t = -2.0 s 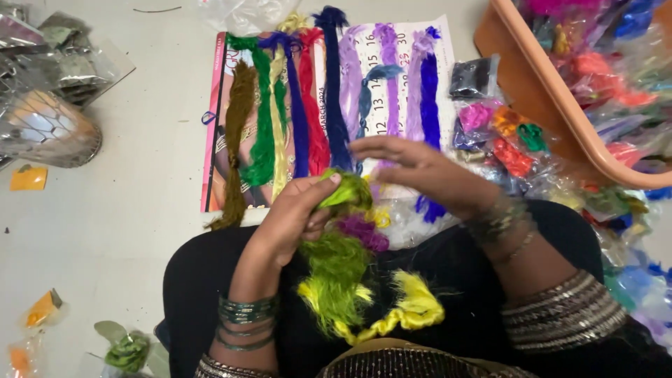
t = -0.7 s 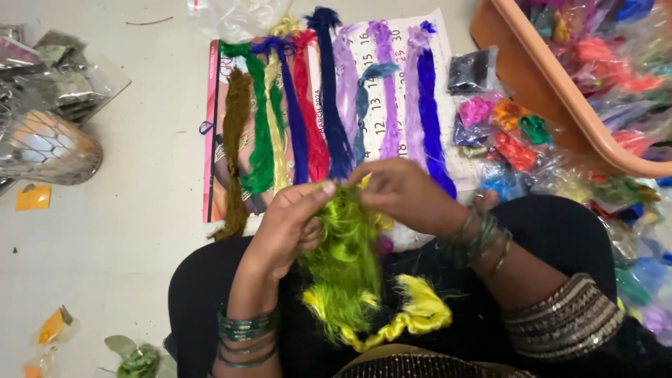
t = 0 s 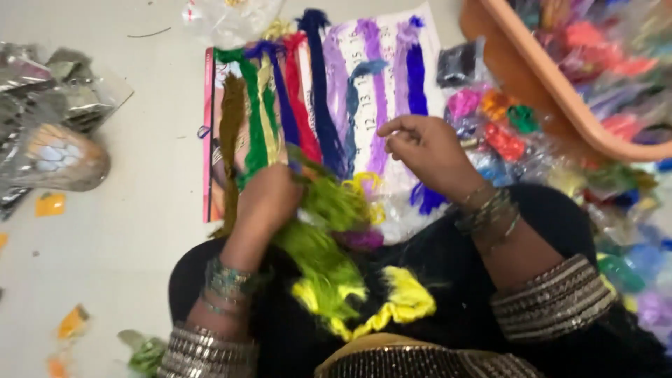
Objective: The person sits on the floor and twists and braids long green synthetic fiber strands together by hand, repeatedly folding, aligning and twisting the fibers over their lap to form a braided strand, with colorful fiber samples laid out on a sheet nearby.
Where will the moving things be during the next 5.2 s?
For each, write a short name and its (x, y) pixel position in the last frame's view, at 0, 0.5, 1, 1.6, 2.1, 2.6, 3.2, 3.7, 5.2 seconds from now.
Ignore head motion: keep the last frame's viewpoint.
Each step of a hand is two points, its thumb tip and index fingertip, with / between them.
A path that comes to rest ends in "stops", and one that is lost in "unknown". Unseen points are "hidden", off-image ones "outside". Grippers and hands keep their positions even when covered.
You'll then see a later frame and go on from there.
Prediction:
lime green fiber bundle: (320, 210) (341, 202) (342, 223) (351, 223) (338, 220) (338, 221) (332, 222) (332, 179) (333, 207)
left hand: (319, 196)/(304, 203) (334, 178)/(333, 184) (332, 189)/(339, 187) (331, 202)/(339, 205) (327, 200)/(337, 192) (335, 198)/(340, 195) (319, 173)/(325, 200) (305, 172)/(301, 191) (326, 191)/(332, 162)
right hand: (392, 150)/(383, 143) (385, 153)/(373, 151) (359, 191)/(344, 181) (406, 125)/(400, 119) (346, 173)/(339, 175) (347, 177)/(340, 172) (337, 209)/(322, 138) (395, 151)/(388, 153) (342, 196)/(330, 154)

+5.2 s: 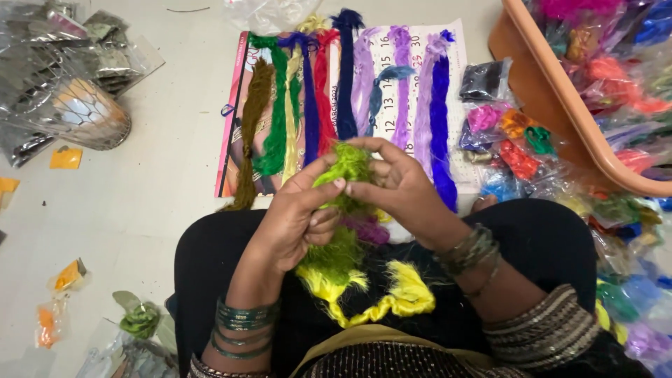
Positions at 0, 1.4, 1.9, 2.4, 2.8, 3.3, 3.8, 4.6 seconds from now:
lime green fiber bundle: (341, 200) (342, 216) (351, 224) (345, 221) (353, 205) (357, 219) (350, 211) (346, 216)
left hand: (337, 182)/(345, 155) (347, 185)/(348, 175) (344, 178)/(352, 178) (326, 178)/(340, 163) (330, 182)/(346, 150) (345, 188)/(356, 155) (334, 188)/(348, 165) (339, 204)/(354, 193)
right hand: (352, 189)/(346, 146) (375, 170)/(361, 178) (363, 184)/(359, 181) (352, 201)/(341, 188) (399, 136)/(386, 134) (371, 175)/(362, 163) (405, 143)/(394, 138) (378, 167)/(366, 161)

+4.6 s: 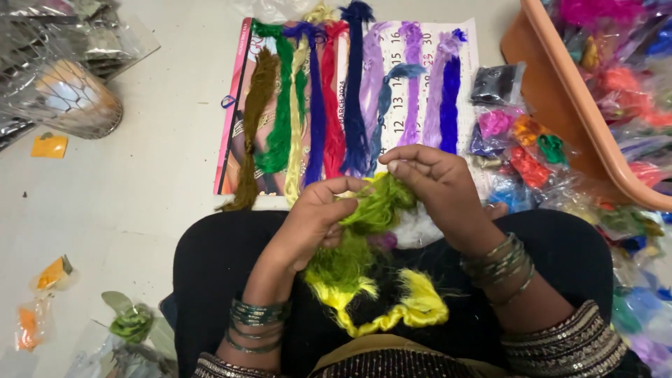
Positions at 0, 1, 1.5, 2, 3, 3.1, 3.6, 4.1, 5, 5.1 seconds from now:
lime green fiber bundle: (362, 215) (364, 218) (359, 217) (357, 206) (366, 198) (366, 198) (353, 189) (363, 211) (386, 242) (395, 235)
left hand: (355, 202)/(370, 192) (361, 191)/(367, 180) (351, 185)/(350, 192) (337, 176)/(348, 169) (349, 175)/(359, 163) (349, 176)/(360, 161) (324, 166)/(322, 139) (342, 175)/(356, 156) (379, 192)/(393, 203) (376, 188)/(394, 200)
right hand: (397, 167)/(384, 161) (389, 171)/(374, 171) (455, 129)/(442, 128) (391, 170)/(382, 173) (391, 181)/(393, 175) (396, 173)/(392, 168) (399, 178)/(399, 172) (394, 187)/(396, 177) (385, 222)/(366, 191) (400, 198)/(383, 188)

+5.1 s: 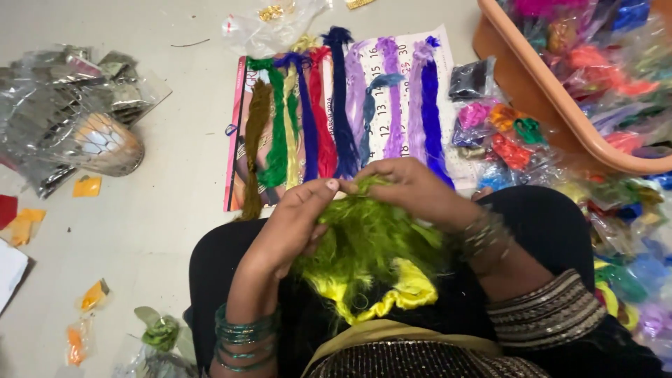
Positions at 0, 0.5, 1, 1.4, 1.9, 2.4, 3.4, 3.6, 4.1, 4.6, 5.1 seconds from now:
lime green fiber bundle: (362, 229) (357, 229) (351, 229) (360, 232) (351, 249) (362, 220) (358, 253) (355, 258) (330, 314) (387, 268) (344, 288)
left hand: (335, 186)/(356, 195) (355, 195)/(361, 192) (336, 186)/(344, 178) (343, 192)/(362, 180) (327, 170)/(360, 185) (339, 181)/(359, 193) (327, 184)/(357, 200) (312, 197)/(366, 217) (329, 196)/(372, 221) (369, 199)/(388, 215) (346, 168)/(361, 158)
right hand: (364, 194)/(350, 187) (376, 180)/(360, 163) (365, 214)/(357, 153) (357, 198)/(347, 162) (381, 192)/(385, 106) (423, 218)/(409, 216) (361, 283)/(343, 235) (386, 266)/(358, 249) (398, 287)/(398, 162) (408, 254)/(380, 245) (348, 292)/(355, 159)

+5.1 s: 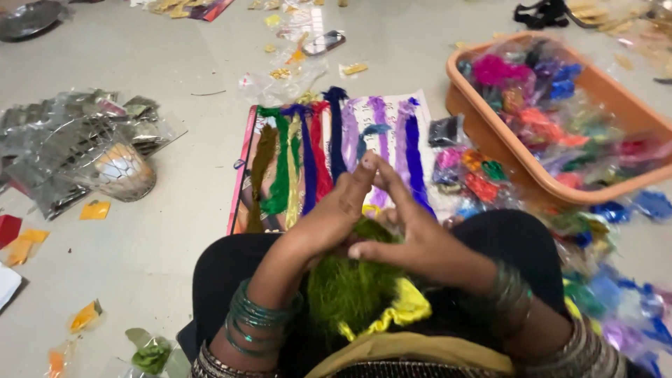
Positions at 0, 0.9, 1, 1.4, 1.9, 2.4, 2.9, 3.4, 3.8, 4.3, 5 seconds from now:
lime green fiber bundle: (353, 273) (333, 251) (335, 251) (367, 215) (357, 217) (401, 148) (394, 160) (405, 200) (401, 174) (364, 185) (373, 191)
left hand: (365, 162)/(372, 170) (367, 144)/(371, 161) (368, 149)/(370, 156) (359, 145)/(369, 165) (369, 174)/(396, 183) (323, 238)/(318, 205) (374, 184)/(385, 168) (344, 214)/(341, 133) (390, 213)/(399, 217) (316, 190)/(325, 208) (385, 224)/(385, 172)
right hand: (362, 255)/(372, 157) (409, 204)/(405, 145) (369, 224)/(374, 155) (372, 225)/(371, 165) (402, 215)/(379, 196) (412, 144)/(430, 137) (407, 156)/(420, 151) (399, 164)/(405, 153) (427, 161)/(423, 151) (429, 183)/(416, 192) (363, 190)/(354, 175)

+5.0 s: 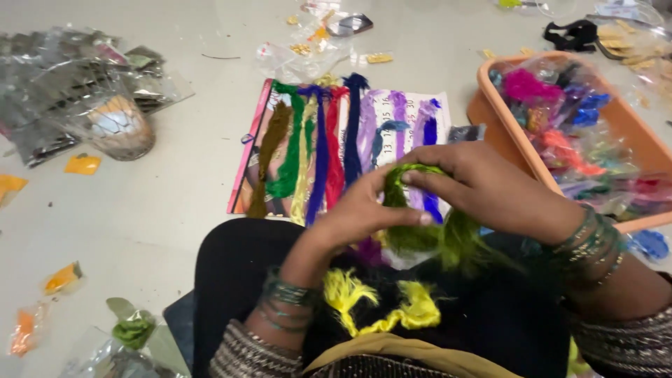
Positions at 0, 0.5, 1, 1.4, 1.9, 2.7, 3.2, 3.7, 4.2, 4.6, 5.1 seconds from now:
lime green fiber bundle: (415, 184) (404, 183) (390, 235) (399, 247) (382, 245) (393, 242) (392, 236) (390, 230) (372, 205) (362, 214) (363, 220)
left hand: (424, 218)/(424, 166) (361, 189)/(367, 209) (393, 203)/(417, 234) (417, 228)/(424, 244) (387, 187)/(411, 190) (406, 207)/(415, 209) (393, 206)/(405, 216) (396, 209)/(408, 219) (395, 204)/(387, 242) (397, 220)/(390, 248) (391, 217)/(404, 206)
right hand: (410, 181)/(397, 165) (469, 186)/(446, 187) (449, 207)/(424, 198) (444, 199)/(431, 182) (467, 181)/(451, 170) (414, 209)/(418, 200) (427, 211)/(431, 199) (434, 209)/(432, 191) (415, 219)/(410, 212) (403, 228)/(399, 215) (403, 217)/(408, 216)

